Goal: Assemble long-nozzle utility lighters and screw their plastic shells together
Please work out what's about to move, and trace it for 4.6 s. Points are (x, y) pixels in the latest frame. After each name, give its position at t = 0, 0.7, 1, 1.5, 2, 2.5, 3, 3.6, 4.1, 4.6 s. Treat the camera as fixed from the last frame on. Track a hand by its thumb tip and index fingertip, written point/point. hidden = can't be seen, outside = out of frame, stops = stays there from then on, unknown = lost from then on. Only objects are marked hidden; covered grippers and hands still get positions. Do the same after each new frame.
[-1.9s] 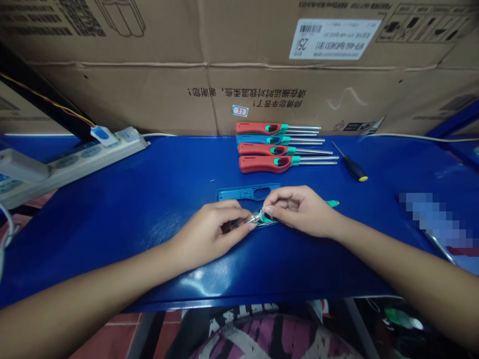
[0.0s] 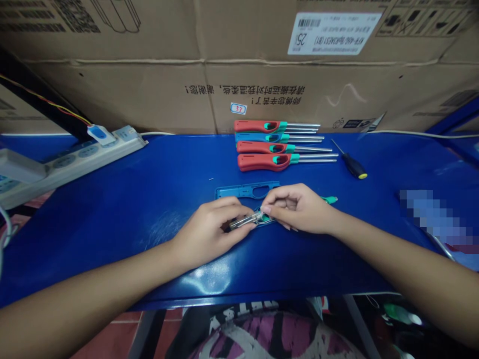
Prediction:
blue long-nozzle lighter body: (266, 219) (266, 217) (265, 217) (266, 216) (265, 216) (265, 216) (265, 216) (264, 214) (253, 217) (252, 219)
left hand: (252, 226)/(257, 219) (252, 222)/(256, 221) (253, 221)/(258, 217) (246, 228)/(251, 225) (246, 234)/(248, 225) (242, 232)/(245, 232) (238, 229)/(245, 230) (232, 231)/(243, 226) (233, 229)/(241, 225) (233, 231)/(240, 229)
right hand: (260, 215)/(264, 215) (261, 212)/(265, 214) (261, 209)/(264, 211) (268, 188)/(264, 195) (263, 199)/(261, 200) (263, 204)/(260, 204) (264, 203)/(260, 204) (269, 208)/(260, 206) (280, 242)/(252, 224) (281, 246)/(254, 226)

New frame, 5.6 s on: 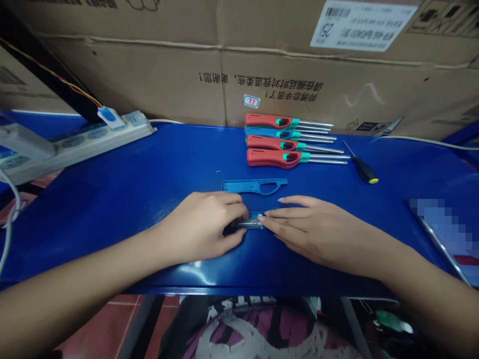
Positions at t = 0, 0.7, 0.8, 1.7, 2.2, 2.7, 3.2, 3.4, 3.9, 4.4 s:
blue long-nozzle lighter body: (259, 216) (258, 214) (257, 214) (274, 204) (274, 204) (274, 204) (270, 204) stops
blue plastic shell half: (253, 186) (253, 186) (253, 186) (274, 159) (265, 173) (258, 188) (249, 171) (252, 174) (254, 179) (255, 186)
clear lighter fuel tank: (246, 223) (243, 221) (245, 220) (246, 206) stops
left hand: (243, 228)/(245, 222) (247, 223)/(245, 223) (247, 223)/(245, 223) (244, 198)/(247, 188) (238, 190)/(246, 191) (235, 194)/(248, 183) (240, 188)/(225, 195) (242, 191)/(229, 199) (244, 196)/(231, 200) (239, 200)/(233, 201)
right hand: (282, 238)/(258, 227) (274, 238)/(256, 225) (275, 233)/(257, 218) (306, 170)/(307, 168) (294, 178)/(296, 178) (291, 180)/(286, 181) (276, 211)/(270, 207) (274, 212)/(270, 210) (277, 210)/(271, 210) (279, 204)/(274, 206)

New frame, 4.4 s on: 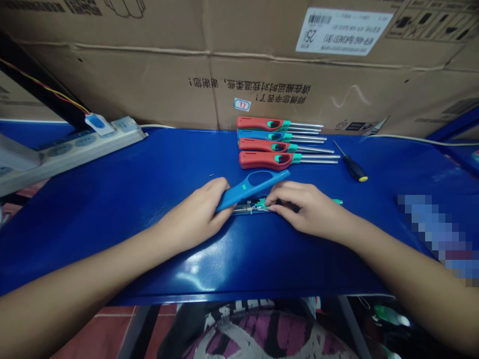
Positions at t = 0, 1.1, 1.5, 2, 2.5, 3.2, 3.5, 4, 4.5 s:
blue plastic shell half: (249, 188) (248, 190) (248, 191) (247, 190) (249, 191) (249, 191) (249, 197) stops
left hand: (233, 204)/(227, 205) (238, 204)/(227, 206) (236, 204)/(228, 206) (237, 204)/(228, 204) (243, 207)/(227, 195) (235, 202)/(238, 188) (236, 208)/(239, 194) (238, 210)/(241, 196) (239, 210)/(242, 195)
right hand: (273, 205)/(268, 208) (279, 206)/(273, 208) (278, 205)/(271, 205) (282, 200)/(273, 201) (282, 197)/(277, 190) (284, 195)/(280, 191) (283, 204)/(283, 200) stops

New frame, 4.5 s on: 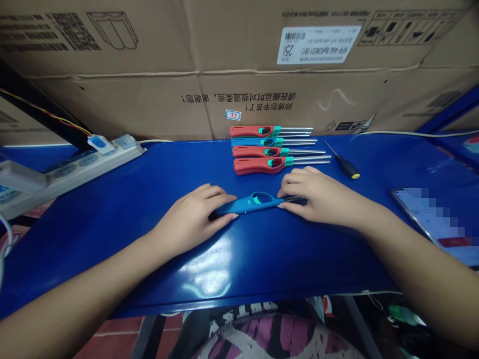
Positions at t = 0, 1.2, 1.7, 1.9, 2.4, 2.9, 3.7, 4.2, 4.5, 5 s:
blue long-nozzle lighter body: (259, 204) (259, 204) (263, 213) (261, 217) (262, 215) (262, 208) (258, 193) (257, 198) (255, 202) (257, 203)
blue plastic shell half: (247, 203) (250, 203) (252, 215) (250, 221) (251, 218) (252, 210) (246, 195) (245, 200) (244, 205) (247, 205)
left hand: (236, 216)/(238, 201) (235, 211)/(236, 208) (247, 229)/(250, 210) (247, 232)/(249, 221) (245, 230)/(242, 225) (242, 222)/(248, 211) (233, 208)/(237, 197) (234, 213)/(239, 203) (238, 216)/(243, 210) (241, 218)/(246, 202)
right hand: (282, 206)/(282, 203) (274, 208)/(274, 201) (273, 208)/(279, 215) (266, 223)/(260, 220) (272, 221)/(280, 221) (272, 211)/(280, 210) (288, 189)/(284, 187) (280, 197)/(275, 192) (278, 198)/(274, 197) (274, 204)/(277, 202)

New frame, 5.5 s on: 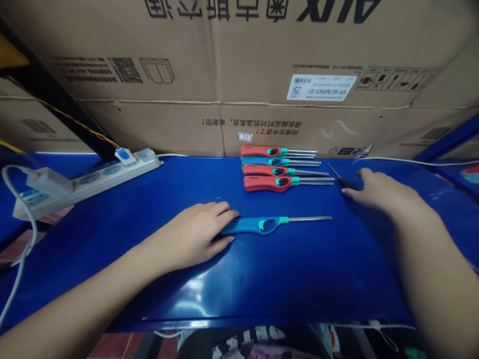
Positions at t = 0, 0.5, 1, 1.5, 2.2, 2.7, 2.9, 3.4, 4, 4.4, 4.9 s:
blue long-nozzle lighter body: (263, 225) (278, 229) (270, 234) (297, 234) (304, 232) (305, 232) (304, 233) (303, 232) (290, 232) stops
black and yellow screwdriver: (347, 184) (280, 181) (256, 204) (331, 159) (314, 182) (317, 180) (319, 181) (326, 180) (334, 204) (327, 193) (317, 202)
small metal screw: (219, 197) (219, 197) (219, 194) (274, 205) (270, 232) (273, 229) (271, 226) (270, 225) (278, 231) (278, 232) hidden
left hand: (234, 236)/(242, 219) (251, 249)/(253, 229) (256, 253)/(260, 231) (271, 245)/(275, 226) (278, 241)/(281, 233) (276, 234)/(280, 236) (275, 232)/(277, 234) (274, 229)/(276, 232) (279, 240)/(282, 239) (278, 250)/(287, 222) (277, 247)/(289, 226)
right hand: (340, 188)/(350, 181) (292, 186)/(283, 177) (266, 208)/(257, 198) (343, 130)/(324, 148) (319, 155)/(305, 172) (325, 152)/(310, 172) (331, 151)/(311, 171) (339, 156)/(312, 170) (295, 224)/(312, 172) (294, 207)/(311, 160) (287, 213)/(297, 170)

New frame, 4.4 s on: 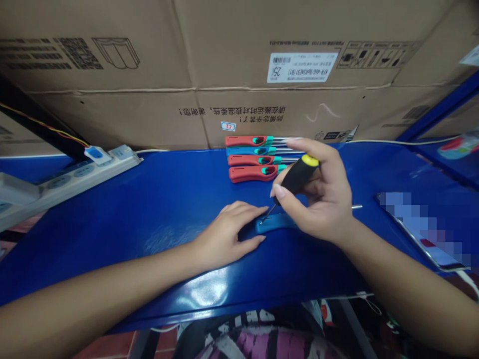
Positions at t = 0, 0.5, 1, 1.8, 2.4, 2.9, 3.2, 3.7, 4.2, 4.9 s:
black and yellow screwdriver: (296, 177) (287, 186) (285, 186) (289, 187) (279, 185) (279, 176) (276, 188) (280, 185) (293, 194) (285, 181)
left hand: (265, 239)/(274, 211) (264, 237)/(275, 215) (264, 237)/(275, 215) (263, 237)/(264, 224) (263, 236)/(264, 222) (263, 237)/(264, 225) stops
right hand: (274, 195)/(286, 144) (268, 202)/(273, 156) (267, 207)/(270, 161) (271, 206)/(275, 161) (266, 206)/(268, 157) (276, 188)/(269, 155) (278, 193)/(262, 165) (280, 189)/(266, 160) (277, 200)/(269, 172) (270, 193)/(272, 158)

